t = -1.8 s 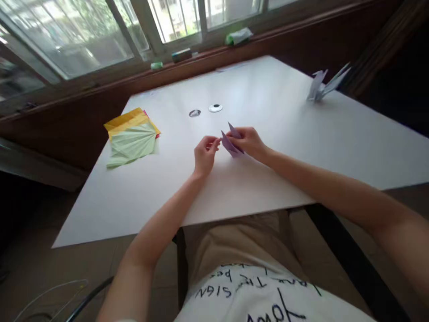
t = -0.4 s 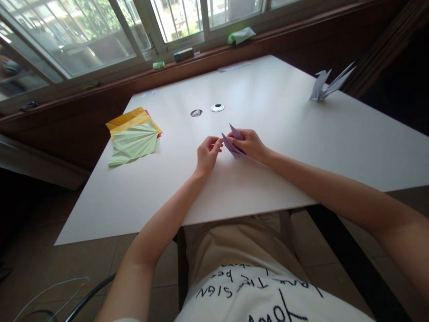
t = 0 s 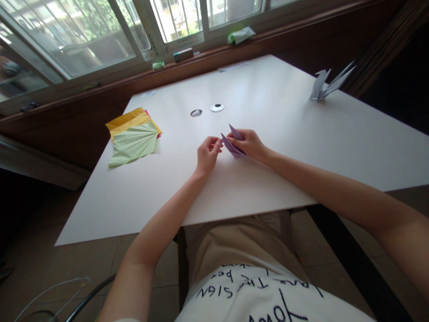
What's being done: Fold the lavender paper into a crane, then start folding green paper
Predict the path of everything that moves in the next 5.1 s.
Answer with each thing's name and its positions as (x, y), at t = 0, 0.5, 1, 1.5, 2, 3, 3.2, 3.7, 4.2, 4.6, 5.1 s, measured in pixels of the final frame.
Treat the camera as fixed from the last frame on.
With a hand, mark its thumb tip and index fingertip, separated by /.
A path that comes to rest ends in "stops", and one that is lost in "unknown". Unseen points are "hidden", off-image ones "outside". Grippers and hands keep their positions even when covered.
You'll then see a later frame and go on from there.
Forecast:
lavender paper crane: (233, 144) (232, 145) (232, 145) (231, 146) (231, 146) (227, 143) (227, 143) (227, 141) (226, 139) stops
right hand: (227, 139)/(227, 144) (226, 140)/(226, 146) (226, 140)/(226, 146) (226, 142)/(225, 148) (225, 143)/(226, 149) (228, 140)/(229, 144) (228, 139)/(232, 144) (227, 138)/(234, 144) (228, 135)/(237, 143) (226, 137)/(230, 142) (227, 137)/(232, 144)

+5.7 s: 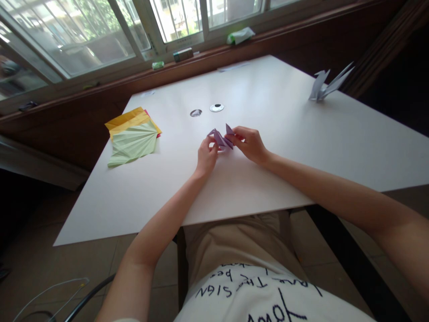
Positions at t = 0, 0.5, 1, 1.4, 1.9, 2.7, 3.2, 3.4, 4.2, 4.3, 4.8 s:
right hand: (227, 136)/(231, 142) (228, 135)/(231, 141) (228, 136)/(231, 141) (228, 134)/(230, 137) (227, 131)/(229, 132) (228, 140)/(227, 139) (228, 143)/(225, 141) stops

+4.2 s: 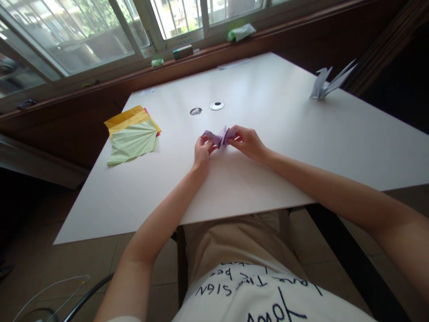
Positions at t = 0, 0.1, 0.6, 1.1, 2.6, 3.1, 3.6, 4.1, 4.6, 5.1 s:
left hand: (214, 139)/(213, 137) (214, 139)/(213, 137) (215, 137)/(214, 136) (219, 140)/(218, 137) (221, 143)/(221, 139) (221, 143)/(221, 140) (221, 143)/(221, 139) (219, 136)/(219, 137) stops

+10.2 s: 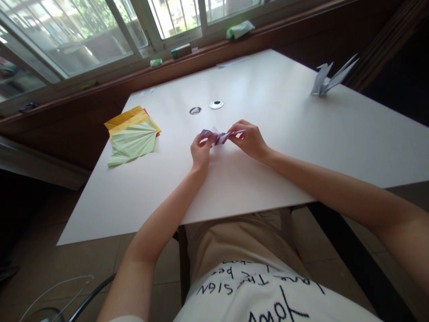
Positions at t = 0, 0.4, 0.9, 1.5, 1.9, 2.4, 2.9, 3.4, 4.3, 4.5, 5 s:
left hand: (214, 134)/(212, 134) (213, 134)/(211, 133) (214, 134)/(212, 133) (216, 134)/(214, 135) (215, 134)/(213, 135) (216, 136)/(214, 135) (216, 139)/(220, 135) (213, 146)/(223, 147) (216, 138)/(209, 124) (217, 139)/(219, 139) (221, 143)/(217, 145)
right hand: (228, 136)/(227, 137) (227, 136)/(228, 135) (229, 135)/(228, 134) (227, 136)/(227, 134) (228, 134)/(228, 135) (227, 133)/(229, 131) (226, 134)/(230, 133) (226, 134)/(229, 134) (228, 139)/(228, 140) (227, 138)/(228, 140) (223, 145)/(223, 144)

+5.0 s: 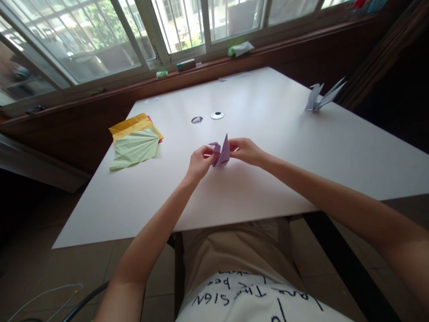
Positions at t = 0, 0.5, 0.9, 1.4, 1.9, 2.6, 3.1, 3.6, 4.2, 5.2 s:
lavender paper crane: (222, 153) (216, 169) (217, 167) (207, 136) (208, 141) (207, 141) (208, 145) (218, 133) (211, 137) (208, 142)
left hand: (221, 152)/(217, 154) (215, 173)/(214, 172) (211, 169)/(210, 164) (204, 138)/(202, 137) (202, 142)/(200, 141) (201, 141)/(194, 142) (202, 142)/(197, 145) (209, 147)/(211, 148) (211, 148)/(212, 142) (208, 151)/(211, 149)
right hand: (223, 154)/(223, 153) (226, 171)/(227, 175) (229, 164)/(229, 164) (215, 136)/(215, 135) (216, 143)/(217, 141) (215, 146)/(215, 144) (213, 150)/(213, 148) (224, 140)/(222, 141) (218, 144)/(216, 147) (217, 147)/(219, 151)

